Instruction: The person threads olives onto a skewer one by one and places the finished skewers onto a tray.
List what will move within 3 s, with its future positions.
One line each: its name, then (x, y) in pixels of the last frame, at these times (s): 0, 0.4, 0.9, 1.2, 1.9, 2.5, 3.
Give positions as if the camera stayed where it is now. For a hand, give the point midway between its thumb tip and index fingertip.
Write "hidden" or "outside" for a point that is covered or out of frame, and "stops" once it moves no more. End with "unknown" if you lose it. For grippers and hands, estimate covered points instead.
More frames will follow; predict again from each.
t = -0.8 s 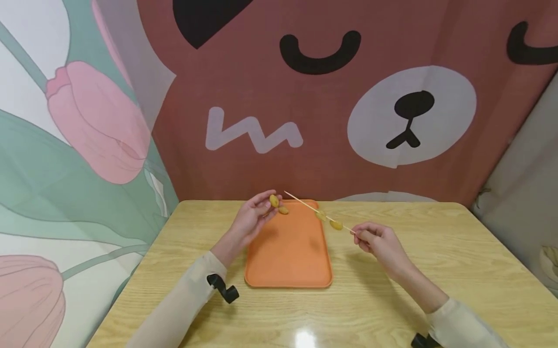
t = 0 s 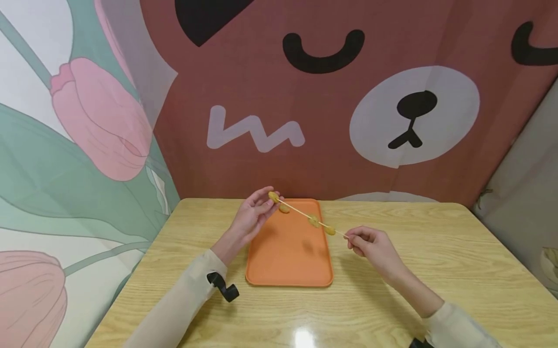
green olive: (273, 196) (272, 195) (274, 197) (278, 198) (288, 211) (294, 217) (300, 214)
left hand: (274, 194) (274, 194) (276, 196) (280, 199) (289, 215) (296, 219) (298, 214)
right hand: (349, 238) (348, 239) (346, 241) (344, 243) (340, 245) (339, 245) (344, 243)

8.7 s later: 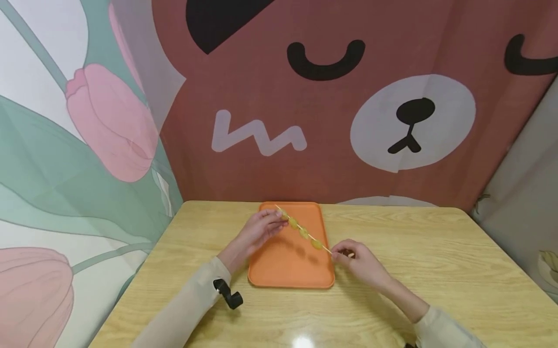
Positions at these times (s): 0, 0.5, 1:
green olive: (284, 215) (282, 204) (295, 208)
left hand: (284, 214) (276, 207) (270, 209)
right hand: (333, 256) (317, 253) (312, 252)

